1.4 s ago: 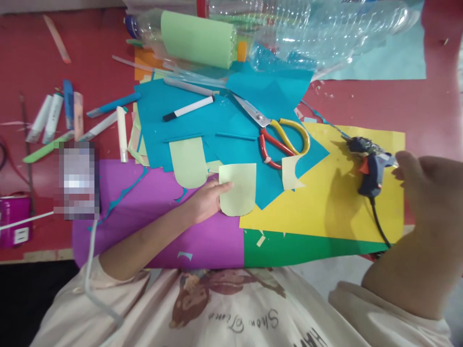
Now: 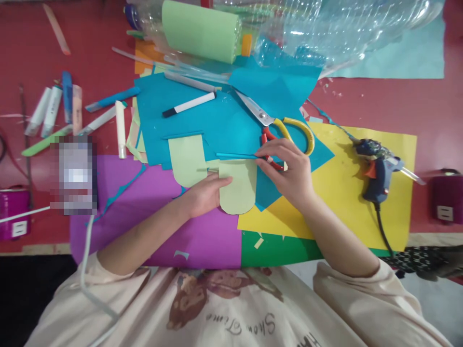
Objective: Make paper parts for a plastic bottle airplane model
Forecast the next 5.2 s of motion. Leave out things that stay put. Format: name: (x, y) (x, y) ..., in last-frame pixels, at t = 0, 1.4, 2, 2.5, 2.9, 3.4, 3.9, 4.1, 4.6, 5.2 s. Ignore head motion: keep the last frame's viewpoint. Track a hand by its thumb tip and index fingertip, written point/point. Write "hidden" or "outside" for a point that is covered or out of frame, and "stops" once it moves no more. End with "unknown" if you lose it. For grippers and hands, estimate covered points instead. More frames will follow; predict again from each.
light green rounded paper cutout: (238, 187) (237, 188) (236, 196) (233, 199) (232, 201) (234, 200) stops
thin blue stick: (239, 155) (240, 163) (239, 176) (235, 179) (235, 181) (238, 180) stops
left hand: (235, 178)/(246, 172) (235, 179)/(244, 173) (238, 185)/(238, 175) (233, 180)/(231, 180) (235, 184)/(231, 182) (233, 183)/(230, 183) (233, 183)/(229, 182) (232, 184)/(226, 183) (234, 186)/(215, 183) (233, 184)/(222, 182)
right hand: (257, 159)/(254, 160) (248, 167)/(248, 157) (244, 177)/(244, 167) (238, 187)/(237, 175) (237, 184)/(239, 182) (241, 182)/(243, 182) (240, 182)/(242, 184) (241, 182)/(242, 184) (240, 182)/(242, 184) (241, 182)/(243, 180)

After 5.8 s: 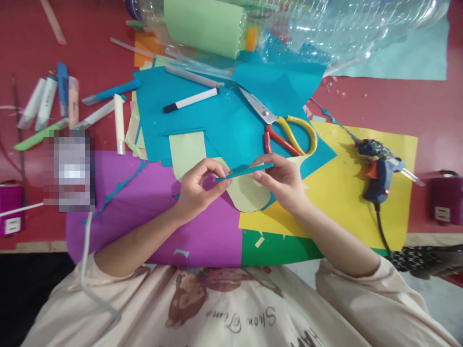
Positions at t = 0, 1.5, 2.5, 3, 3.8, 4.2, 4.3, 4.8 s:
light green rounded paper cutout: (249, 191) (236, 199) (232, 197) (233, 200) (235, 200) (236, 200) (237, 200) (235, 193)
thin blue stick: (245, 172) (236, 178) (231, 174) (234, 177) (235, 178) (236, 178) (236, 177) (236, 167)
left hand: (234, 181)/(220, 180) (234, 181)/(233, 181) (229, 176)/(228, 178) (236, 180)/(233, 180) (236, 182)/(236, 177) (237, 183)/(228, 182) (237, 182)/(227, 181) (228, 170)/(214, 171)
right hand: (250, 174)/(250, 170) (245, 182)/(240, 180) (273, 149)/(272, 158) (255, 174)/(241, 175) (243, 181)/(233, 182) (243, 181)/(233, 182) (243, 179)/(234, 180) (248, 168)/(243, 168)

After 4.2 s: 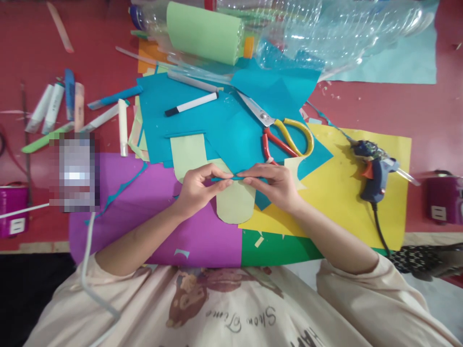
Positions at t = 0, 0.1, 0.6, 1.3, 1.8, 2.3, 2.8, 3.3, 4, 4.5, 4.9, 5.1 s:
light green rounded paper cutout: (235, 200) (236, 199) (235, 193) (223, 183) (234, 195) (229, 193) (193, 167) (210, 171) (215, 178) (235, 189) (240, 186) (243, 186)
thin blue stick: (235, 178) (236, 177) (235, 167) (223, 156) (233, 171) (232, 169) (192, 142) (193, 148) (199, 147) (225, 167) (229, 165) (231, 164)
light green paper cutout with blue stick edge: (190, 158) (190, 158) (190, 158) (190, 158) (190, 158) (190, 158) (190, 158) (197, 163) (210, 170) (227, 179) (218, 178) (185, 170)
left hand: (237, 182)/(228, 182) (236, 181)/(226, 181) (228, 170)/(215, 172) (212, 158)/(203, 159) (227, 173)/(218, 175) (223, 170)/(224, 170) (180, 145)/(186, 147) (195, 150)/(199, 141) (201, 149)/(197, 140) (223, 168)/(224, 166) (210, 155)/(213, 157) (179, 143)/(188, 146)
right hand: (242, 181)/(232, 182) (242, 179)/(234, 180) (247, 168)/(243, 169) (273, 148)/(272, 173) (251, 168)/(245, 167) (245, 171)/(242, 174) (264, 156)/(267, 180) (266, 155)/(265, 182) (242, 176)/(237, 173) (237, 176)/(248, 183) (242, 169)/(250, 180) (244, 166)/(248, 178)

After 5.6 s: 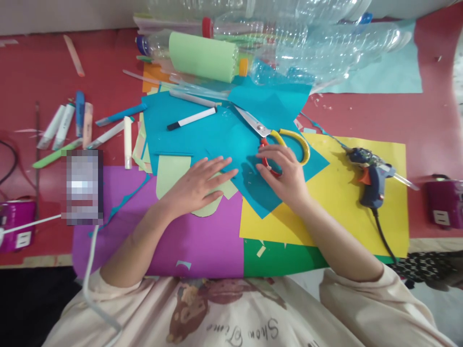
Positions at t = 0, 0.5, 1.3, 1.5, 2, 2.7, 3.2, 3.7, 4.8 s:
light green rounded paper cutout: (205, 194) (178, 194) (152, 191) stops
blue paper sheet: (268, 162) (268, 162) (251, 168) (236, 173) (240, 212) (234, 189) (251, 197) (246, 208) (244, 186)
scissors with red and yellow handles: (271, 139) (271, 138) (275, 132) (286, 131) stops
left hand: (222, 189)/(234, 173) (211, 172)/(214, 157) (214, 173)/(222, 165) (195, 160)/(200, 163) (213, 195)/(224, 194) (200, 166)/(209, 159) (209, 176)/(214, 155) (208, 178)/(219, 166) (198, 160)/(200, 155)
right hand: (255, 166)/(253, 160) (261, 161)/(265, 140) (267, 156)/(269, 144) (275, 150)/(278, 139) (278, 151)/(277, 137) (273, 166)/(275, 167) (279, 160)/(277, 150) (249, 178)/(242, 161) (286, 151)/(283, 151)

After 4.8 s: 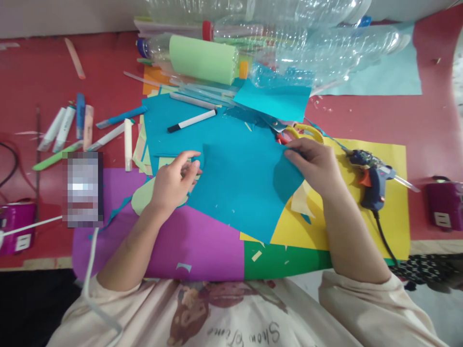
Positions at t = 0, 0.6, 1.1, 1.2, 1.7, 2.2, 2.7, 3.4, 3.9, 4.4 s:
blue paper sheet: (245, 188) (247, 180) (245, 197) (246, 200) (248, 200) (246, 201) (244, 199) (243, 198) (242, 201) (241, 204)
left hand: (198, 162)/(201, 157) (194, 160)/(196, 151) (197, 163)/(200, 161) (200, 165)/(204, 164) (210, 173)/(213, 156) (244, 227)/(255, 204) (242, 217)/(251, 197) (243, 210)/(246, 183) (241, 208)/(246, 182) (238, 202)/(242, 177)
right hand: (286, 153)/(283, 153) (280, 166)/(293, 173) (285, 159)/(284, 149) (284, 155)/(283, 137) (266, 163)/(250, 161) (264, 167)/(249, 163) (253, 183)/(244, 180) (252, 182)/(245, 181) (254, 179)/(246, 173) (254, 179)/(245, 172)

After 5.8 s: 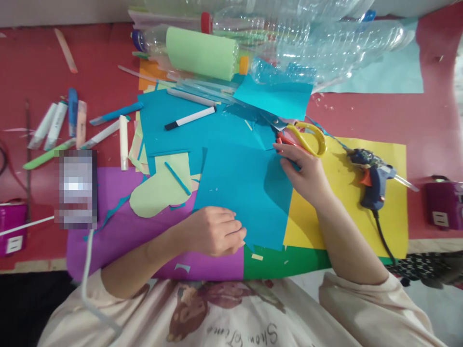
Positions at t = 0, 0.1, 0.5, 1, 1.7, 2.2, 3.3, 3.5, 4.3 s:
blue paper sheet: (243, 197) (242, 185) (253, 167) (249, 205) (255, 222) (247, 224) (244, 219) (257, 173) (251, 216)
left hand: (244, 241)/(244, 236) (240, 239)/(243, 234) (209, 172)/(202, 144) (212, 179)/(210, 150) (221, 180)/(218, 179) (211, 174)/(212, 182) (217, 179)/(214, 158) (210, 175)/(204, 151) (228, 197)/(232, 170)
right hand: (281, 161)/(269, 148) (285, 156)/(274, 146) (305, 175)/(303, 158) (299, 193)/(330, 163) (263, 176)/(252, 180) (265, 180)/(253, 183) (271, 175)/(261, 177) (311, 154)/(311, 146) (270, 173)/(270, 172)

